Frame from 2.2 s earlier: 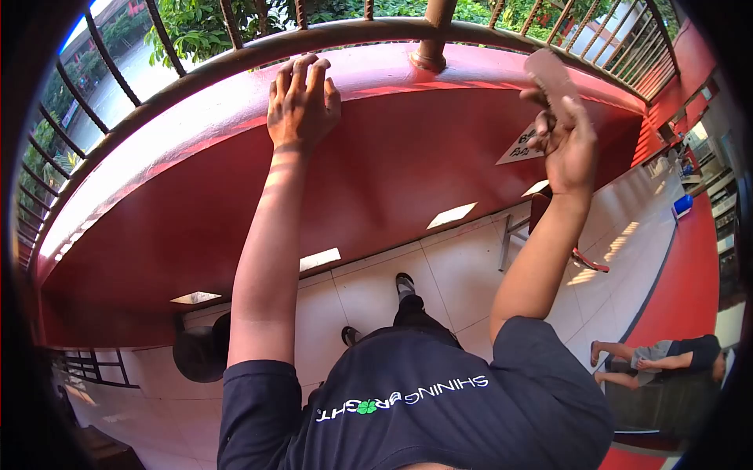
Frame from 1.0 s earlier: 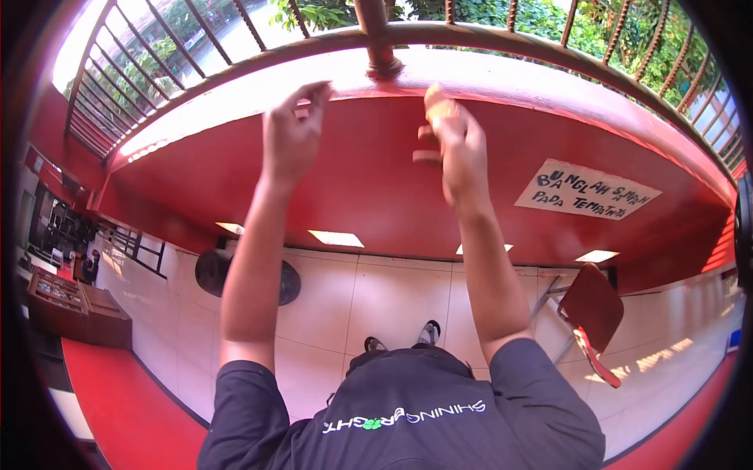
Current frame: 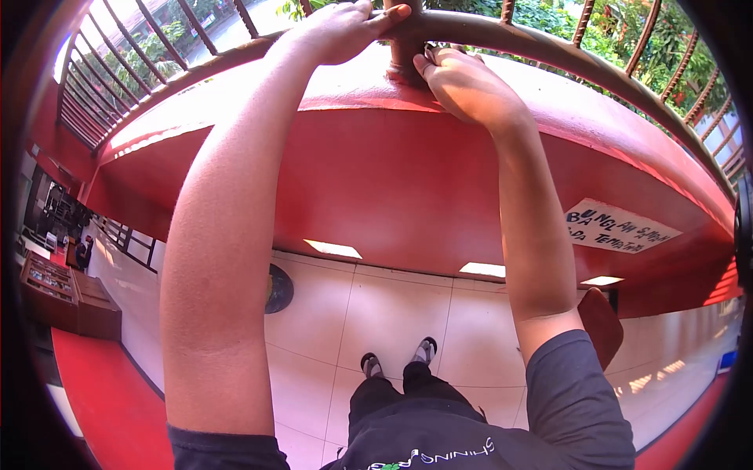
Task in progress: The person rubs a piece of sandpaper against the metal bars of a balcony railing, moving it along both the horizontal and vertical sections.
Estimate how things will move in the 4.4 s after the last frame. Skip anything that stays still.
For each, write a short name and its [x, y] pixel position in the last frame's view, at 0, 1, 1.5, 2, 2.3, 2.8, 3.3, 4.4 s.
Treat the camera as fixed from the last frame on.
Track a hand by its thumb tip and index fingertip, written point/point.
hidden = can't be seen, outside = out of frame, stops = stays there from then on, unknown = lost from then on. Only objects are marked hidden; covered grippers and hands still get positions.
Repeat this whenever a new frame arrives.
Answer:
reddish-brown piece of sandpaper: [431, 53] [423, 51] [405, 47] [408, 47] [409, 52] [429, 55] [427, 56] [445, 57]
left hand: [403, 9]/[369, 13] [399, 13]/[384, 17] [394, 14]/[377, 22] [387, 13]/[374, 20] [391, 13]/[386, 18] [394, 11]/[390, 16] [393, 12]/[379, 16] [396, 13]/[387, 18]
right hand: [412, 55]/[428, 58] [406, 39]/[427, 61] [376, 37]/[416, 60] [380, 49]/[411, 60] [398, 62]/[410, 64] [427, 65]/[434, 42] [428, 74]/[426, 56] [452, 71]/[441, 48]

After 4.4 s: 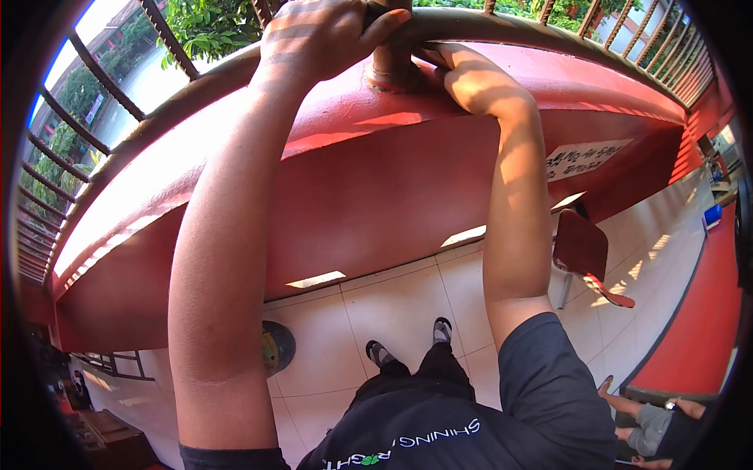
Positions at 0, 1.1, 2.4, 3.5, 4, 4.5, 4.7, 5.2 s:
reddish-brown piece of sandpaper: [431, 55] [498, 298] [533, 336] [526, 287] [539, 118] [410, 47] [429, 60] [436, 64]
left hand: [396, 14]/[369, 21] [398, 12]/outside [444, 118]/[438, 60] [338, 123]/[311, 102] [235, 79]/[227, 60] [219, 93]/[201, 63] [220, 104]/[199, 68] [213, 102]/[198, 67]
right hand: [447, 70]/[420, 46] [503, 309]/[496, 298] [537, 339]/[530, 335] [536, 288]/[523, 284] [551, 140]/[527, 111] [394, 51]/[412, 62] [425, 68]/[418, 66] [441, 94]/[440, 87]

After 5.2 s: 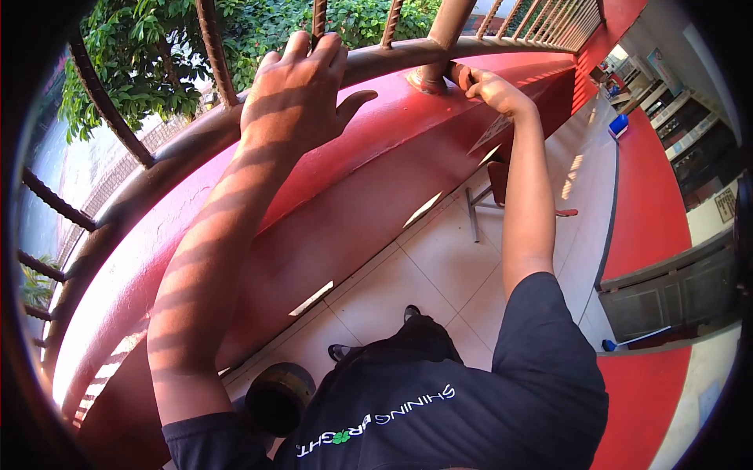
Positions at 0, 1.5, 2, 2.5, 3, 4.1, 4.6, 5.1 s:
reddish-brown piece of sandpaper: [455, 74] [452, 73] [445, 72] [436, 69] [409, 73] [439, 79] [434, 72] [426, 76]
left hand: [365, 90]/[333, 54] [361, 87]/[332, 56] [414, 112]/[395, 84] [425, 77]/[396, 72] [420, 74]/[403, 70] [449, 85]/[432, 73] [444, 94]/[429, 79] [438, 89]/[413, 68]
right hand: [463, 94]/[458, 89] [459, 87]/[437, 65] [458, 89]/[436, 80] [444, 75]/[430, 68] [435, 66]/[421, 70] [536, 49]/[529, 37] [541, 58]/[539, 50] [537, 60]/[538, 50]

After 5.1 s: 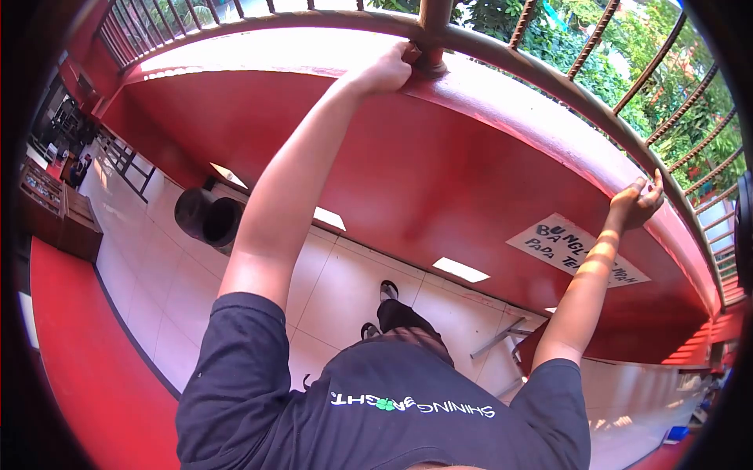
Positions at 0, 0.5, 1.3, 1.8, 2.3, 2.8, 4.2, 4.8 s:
left hand: [407, 64]/[410, 44] [402, 69]/[411, 46] [393, 68]/[409, 43] [396, 67]/[408, 48] [404, 63]/[418, 44] [400, 72]/[418, 49] [438, 77]/[419, 50] [430, 65]/[411, 34]
right hand: [645, 180]/[657, 171] [646, 179]/[657, 172] [645, 181]/[655, 171] [643, 175]/[659, 164] [555, 103]/[548, 77] [484, 61]/[514, 45] [475, 56]/[508, 38] [476, 55]/[509, 38]

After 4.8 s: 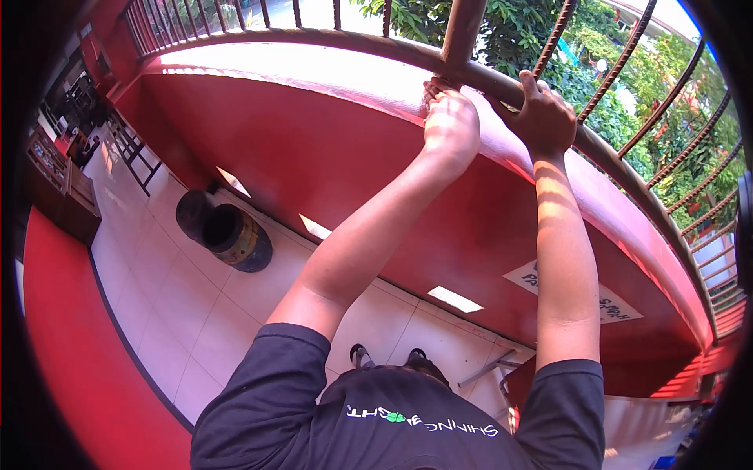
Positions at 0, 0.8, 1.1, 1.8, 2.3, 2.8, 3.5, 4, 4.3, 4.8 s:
reddish-brown piece of sandpaper: [438, 86] [442, 80] [440, 82] [439, 85] [438, 83] [385, 248] [376, 234] [497, 70] [477, 46] [476, 14]
left hand: [448, 100]/[433, 68] [454, 94]/[440, 85] [446, 105]/[435, 91] [438, 100]/[433, 85] [433, 105]/[442, 80] [376, 255]/[377, 241] [361, 228]/[368, 219] [421, 43]/[428, 31] outside [398, 1]/outside
right hand: [493, 94]/[526, 80] [492, 97]/[524, 85] [494, 95]/[526, 82] [493, 95]/[525, 80] [494, 94]/[525, 82] [496, 95]/[528, 77] [378, 246]/[373, 231] [491, 69]/[489, 62] [471, 43]/[475, 39] [475, 10]/[464, 18]

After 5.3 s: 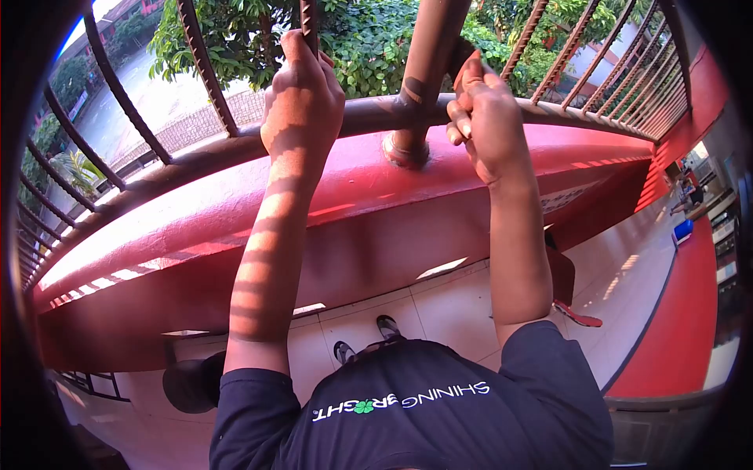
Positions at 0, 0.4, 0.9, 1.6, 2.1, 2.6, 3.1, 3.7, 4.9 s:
reddish-brown piece of sandpaper: [462, 61] [451, 93] [463, 87] [451, 92] [488, 147] [499, 170] [480, 183] [451, 98] [445, 91]
left hand: [323, 56]/[302, 47] [311, 56]/[303, 54] [320, 59]/[300, 47] [307, 58]/[306, 56] [478, 134]/[464, 91] [502, 165]/[492, 147] [470, 176]/[460, 148] [362, 81]/[298, 31] [359, 78]/[302, 37]
right hand: [466, 69]/[454, 77] [446, 81]/[431, 106] [480, 110]/[468, 79] [452, 115]/[452, 101] [519, 149]/[489, 141] [564, 176]/[488, 148] [488, 198]/[451, 155] [464, 125]/[447, 96] [425, 133]/[441, 90]

